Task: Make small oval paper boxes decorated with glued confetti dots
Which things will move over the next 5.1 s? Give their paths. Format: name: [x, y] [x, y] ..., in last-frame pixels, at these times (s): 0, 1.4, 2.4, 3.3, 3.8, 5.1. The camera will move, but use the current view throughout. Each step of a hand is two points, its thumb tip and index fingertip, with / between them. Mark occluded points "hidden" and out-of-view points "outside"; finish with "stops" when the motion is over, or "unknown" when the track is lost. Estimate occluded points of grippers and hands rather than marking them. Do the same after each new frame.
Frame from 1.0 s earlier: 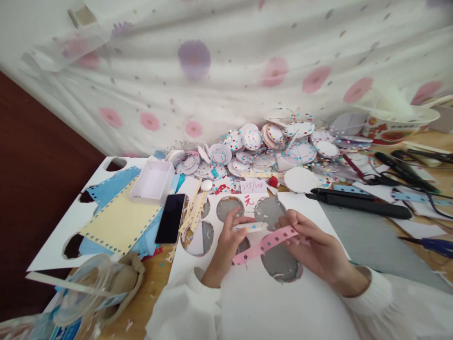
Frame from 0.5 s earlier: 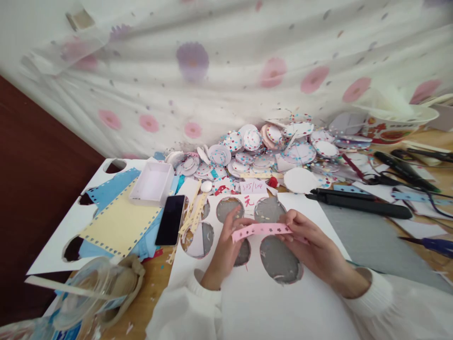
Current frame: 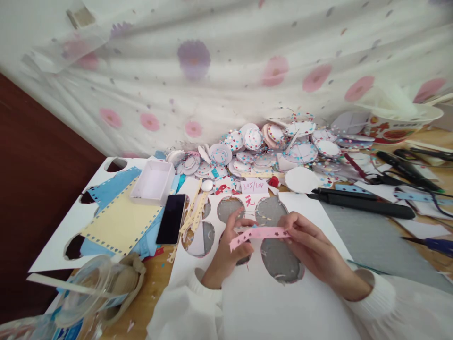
white paper disc with confetti dots: hidden [259, 253] [263, 232] [259, 214] [236, 213] [259, 245]
pink punched paper strip: [260, 232] [264, 281] [272, 252] [285, 216] [278, 201] [301, 199]
right hand: [290, 226]/[289, 233] [286, 248]/[277, 236] [269, 258]/[261, 215] [269, 228]/[274, 245] [267, 216]/[279, 228] [312, 213]/[299, 210]

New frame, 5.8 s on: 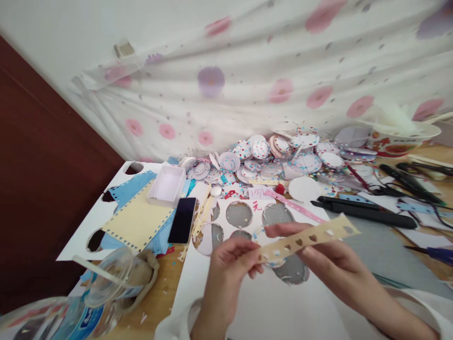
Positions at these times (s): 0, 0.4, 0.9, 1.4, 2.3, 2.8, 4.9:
white paper disc with confetti dots: [266, 240] [271, 246] [274, 233] [269, 239] [271, 240] [265, 239] [269, 257]
yellow heart-punched paper strip: [306, 238] [338, 221] [293, 245] [294, 253] [297, 254] [289, 251] [283, 273]
left hand: [260, 252]/[257, 250] [277, 268]/[254, 226] [273, 246]/[257, 216] [268, 247]/[258, 215] [276, 255]/[257, 216] [263, 250]/[254, 213] [244, 255]/[274, 245]
right hand: [297, 246]/[278, 238] [332, 226]/[324, 233] [291, 240]/[295, 255] [290, 246]/[288, 259] [287, 249]/[291, 257] [297, 247]/[305, 256] [289, 249]/[288, 256]

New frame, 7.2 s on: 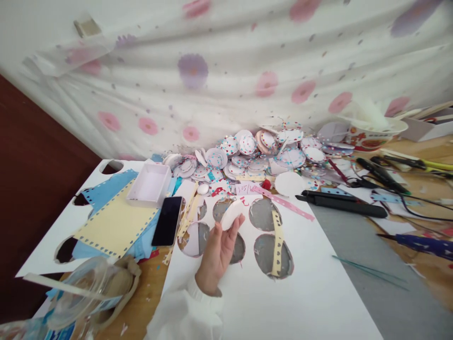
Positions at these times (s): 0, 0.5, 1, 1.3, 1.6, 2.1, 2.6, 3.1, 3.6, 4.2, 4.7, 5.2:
white paper disc with confetti dots: [233, 214] [230, 224] [235, 226] [243, 228] stops
blue hot glue gun: [426, 246] [397, 233] [372, 221] [327, 236] [322, 238] [318, 236] [316, 236] [316, 235] [315, 235] [317, 233] stops
left hand: [219, 219]/[228, 207] [208, 219]/[236, 214] [224, 231]/[242, 222] [245, 239]/[246, 218] [250, 238]/[249, 223] [252, 239]/[252, 222] [252, 240]/[251, 221] [251, 239]/[248, 218] [251, 239]/[247, 219] [251, 239]/[247, 218] [248, 237]/[246, 218] [244, 239]/[250, 220]

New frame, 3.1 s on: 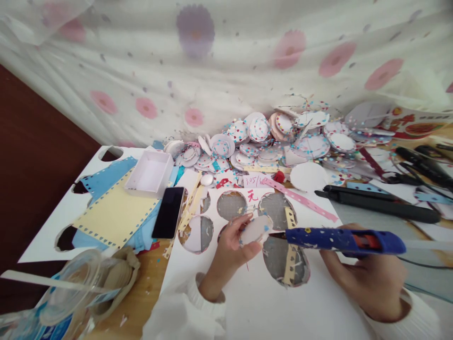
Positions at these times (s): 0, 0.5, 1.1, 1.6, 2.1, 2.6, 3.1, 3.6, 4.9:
white paper disc with confetti dots: [256, 230] [255, 230] [255, 230] [255, 228] [254, 229] [254, 231] [254, 235] [252, 241] [246, 242]
left hand: [261, 243]/[256, 215] [261, 243]/[255, 217] [261, 243]/[256, 216] [258, 241]/[254, 216] [252, 240]/[258, 217] [247, 237]/[257, 220] [239, 241]/[260, 224] [227, 251]/[257, 225] [218, 241]/[255, 226]
right hand: [324, 238]/[332, 234] [325, 237]/[332, 235] [326, 236]/[333, 229] [325, 236]/[332, 230] [326, 235]/[335, 228] [331, 233]/[338, 228] [333, 232]/[340, 230] [333, 236]/[343, 239] [332, 241]/[341, 245]

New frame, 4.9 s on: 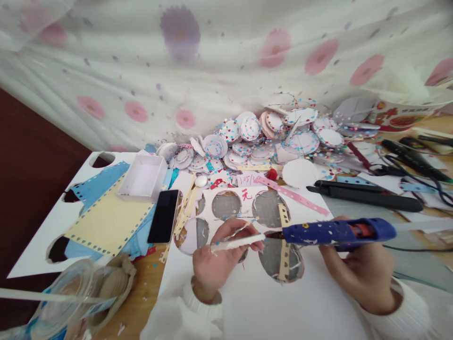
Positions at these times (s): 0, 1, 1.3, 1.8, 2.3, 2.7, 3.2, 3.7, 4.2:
white paper disc with confetti dots: [238, 243] [240, 240] [243, 241] [249, 240] [251, 238] [247, 232] [241, 222] [249, 227] [241, 231]
blue hot glue gun: [335, 232] [338, 233] [340, 234] [343, 238] [345, 241] [329, 225] [375, 227] [446, 230] [446, 230]
left hand: [210, 243]/[247, 226] [214, 240]/[249, 229] [218, 241]/[253, 230] [227, 241]/[255, 229] [237, 241]/[255, 228] [235, 234]/[250, 225] [226, 227]/[237, 219] [235, 231]/[245, 221] [222, 232]/[244, 222]
right hand: [322, 236]/[331, 239] [323, 235]/[326, 231] [326, 237]/[327, 233] [325, 237]/[327, 237] [326, 237]/[328, 238] [310, 229]/[329, 229] unknown

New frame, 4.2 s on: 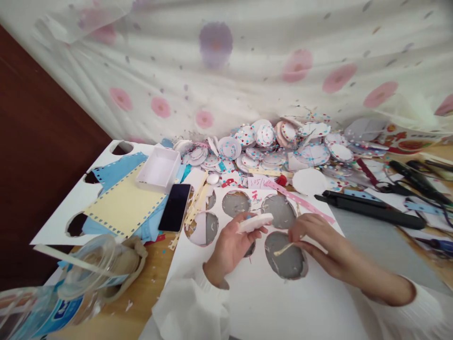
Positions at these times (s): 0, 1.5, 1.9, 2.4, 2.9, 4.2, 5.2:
white paper disc with confetti dots: [256, 223] [262, 231] [262, 234] [267, 237] [270, 240] [270, 242] [272, 246]
yellow heart-punched paper strip: [290, 246] [300, 247] [306, 253] [301, 254] stops
left hand: [239, 221]/[257, 217] [247, 223]/[264, 225] [243, 226]/[266, 226] [275, 242]/[271, 229] [283, 255]/[271, 229] [283, 263]/[271, 227] [281, 265]/[276, 231]
right hand: [297, 242]/[294, 246] [298, 244]/[300, 252] [306, 250]/[313, 262] [297, 249]/[305, 262] [292, 251]/[304, 264] [286, 251]/[301, 267] [294, 248]/[307, 264]

